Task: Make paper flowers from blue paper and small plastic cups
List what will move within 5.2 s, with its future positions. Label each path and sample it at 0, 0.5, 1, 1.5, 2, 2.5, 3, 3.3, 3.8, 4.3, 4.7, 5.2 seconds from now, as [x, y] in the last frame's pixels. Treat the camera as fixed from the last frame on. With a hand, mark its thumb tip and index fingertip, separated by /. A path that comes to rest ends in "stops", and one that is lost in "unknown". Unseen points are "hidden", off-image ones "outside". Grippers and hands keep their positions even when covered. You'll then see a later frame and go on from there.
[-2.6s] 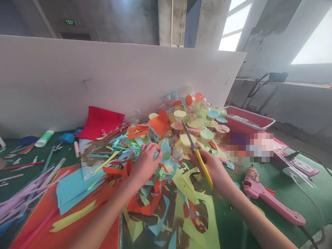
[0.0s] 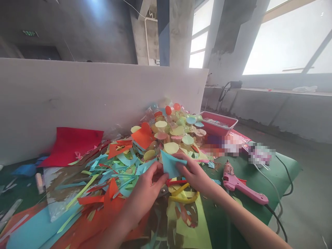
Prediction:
small blue paper square: [172, 165] [178, 161] [185, 178] [187, 182] stops
small clear plastic cup: hidden [159, 177] [145, 157] [187, 155] [197, 164] [203, 167] [211, 171] [211, 171] [211, 171] [211, 171] [210, 171] [201, 166]
pink hot glue gun: [239, 184] [239, 184] [239, 184] [236, 180] [231, 178] [245, 179] [270, 180] [269, 179] [265, 178] [263, 178] [264, 177] [265, 180]
left hand: [170, 173]/[171, 172] [160, 179]/[158, 167] [147, 159]/[139, 148] [190, 161]/[175, 144] [200, 170]/[186, 153] [208, 173]/[197, 159] [214, 179]/[205, 166] [214, 179]/[205, 165] [215, 180]/[205, 165] [215, 180]/[205, 165] [213, 180]/[203, 165] [204, 173]/[193, 162]
right hand: [177, 163]/[173, 163] [179, 155]/[184, 164] [176, 173]/[182, 176] [247, 188]/[241, 177] [239, 183]/[233, 178] unknown

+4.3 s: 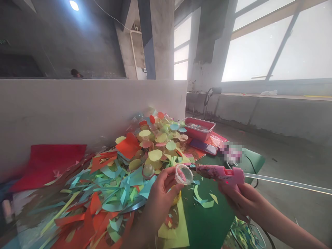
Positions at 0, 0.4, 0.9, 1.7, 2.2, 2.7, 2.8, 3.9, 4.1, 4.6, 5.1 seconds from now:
small clear plastic cup: [184, 175] [183, 175] [177, 171] [177, 171] [176, 169] [190, 179] [189, 180] [186, 176] [186, 176] [189, 180] [189, 180]
left hand: [186, 182]/[180, 170] [185, 182]/[179, 170] [179, 177]/[171, 168] [176, 177]/[171, 168] [176, 175]/[172, 164] [190, 186]/[185, 176] [190, 186]/[185, 176] [186, 182]/[182, 173] [186, 182]/[182, 173] [188, 186]/[184, 175] [188, 186]/[185, 175]
right hand: [223, 183]/[226, 199] [223, 183]/[230, 201] [224, 186]/[221, 200] [220, 189]/[219, 201] [223, 180]/[226, 196] [224, 179]/[224, 197] [223, 179]/[225, 198] [225, 179]/[226, 198] [227, 178]/[226, 199] [223, 185]/[222, 201] [222, 185]/[221, 203]

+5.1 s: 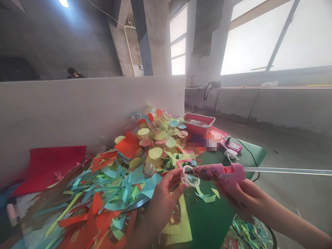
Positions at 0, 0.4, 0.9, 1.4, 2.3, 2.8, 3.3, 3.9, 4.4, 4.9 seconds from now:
small blue paper square: [151, 185] [151, 185] [151, 185] [151, 185] [144, 194] [160, 167] [169, 156] [162, 163] [160, 167] [161, 168]
small clear plastic cup: [190, 176] [190, 177] [189, 176] [159, 155] [140, 151] [138, 153] [154, 163] [159, 170] stops
pink hot glue gun: [224, 173] [223, 173] [224, 173] [218, 163] [208, 172] stops
left hand: [188, 183]/[185, 171] [187, 183]/[184, 171] [187, 182]/[184, 171] [159, 158]/[155, 153] [138, 154]/[138, 149] [136, 155]/[134, 152] [155, 163]/[151, 159] [159, 172]/[160, 165] [159, 174]/[161, 165] [161, 174]/[162, 166]
right hand: [223, 181]/[223, 198] [221, 182]/[223, 197] [221, 182]/[224, 197] [215, 168]/[215, 166] [154, 213]/[146, 186] [164, 170]/[159, 174] [172, 156]/[170, 161] [168, 160]/[162, 165] [171, 156]/[158, 163] [172, 170]/[164, 177]

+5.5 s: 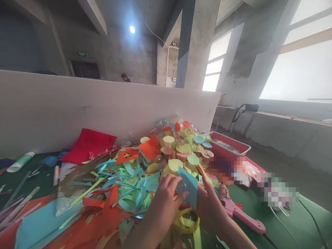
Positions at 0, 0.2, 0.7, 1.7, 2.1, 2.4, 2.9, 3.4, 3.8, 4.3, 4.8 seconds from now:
small blue paper square: [188, 187] [188, 188] [189, 188] [200, 200] [203, 201] [203, 199] [202, 198] [202, 198] [202, 199] [201, 198] [198, 188]
small clear plastic cup: [182, 188] [183, 189] [183, 189] [195, 203] [197, 204] [197, 202] hidden hidden hidden hidden [190, 191]
left hand: [183, 192]/[184, 182] [185, 193]/[186, 184] [186, 195]/[186, 184] [200, 209]/[199, 194] [203, 211]/[200, 194] [202, 209]/[201, 192] [199, 209]/[202, 194] [200, 207]/[202, 194] [200, 208]/[203, 194] [198, 208]/[203, 195] [192, 196]/[200, 181]
right hand: [190, 193]/[181, 195] [191, 198]/[190, 205] [186, 199]/[192, 203] [200, 174]/[182, 174] [200, 173]/[180, 174] stops

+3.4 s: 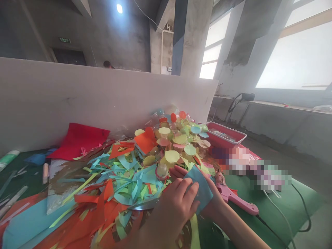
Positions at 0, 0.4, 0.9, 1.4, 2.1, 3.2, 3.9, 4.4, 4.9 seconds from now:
red and yellow handled scissors: [146, 205] [146, 205] [146, 205] [146, 205] [146, 205] [166, 200] [154, 198] [144, 196] [145, 198]
small blue paper square: [198, 188] [199, 188] [197, 188] [194, 180] [153, 239] [128, 208] [103, 179] [115, 181] [121, 182]
small clear plastic cup: hidden hidden hidden [186, 183] [146, 243] [124, 209] [100, 182] [111, 185] [115, 187]
left hand: [196, 197]/[198, 184] [196, 198]/[199, 184] [194, 198]/[199, 185] [188, 188]/[196, 172] [151, 248]/[151, 236] [125, 224]/[127, 198] [105, 186]/[100, 177] [116, 192]/[111, 182] [117, 193]/[116, 181]

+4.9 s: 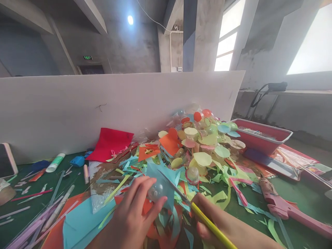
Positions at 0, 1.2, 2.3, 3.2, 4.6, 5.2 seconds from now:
red and yellow handled scissors: [192, 205] [199, 202] [205, 202] [207, 203] [210, 204] [213, 207]
small blue paper square: [161, 185] [166, 186] [168, 183] [167, 188] [160, 183] [165, 191]
small clear plastic cup: [157, 190] [162, 192] [162, 190] [164, 192] [161, 185] [164, 193]
left hand: [159, 196]/[156, 183] [161, 201]/[163, 183] [156, 202]/[174, 191] [153, 206]/[173, 199] [148, 201]/[169, 195] [153, 209]/[178, 209]
right hand: [194, 224]/[189, 220] [196, 218]/[199, 218] [198, 215]/[207, 216] [203, 217]/[205, 215] [209, 223]/[213, 221] [205, 225]/[212, 221]

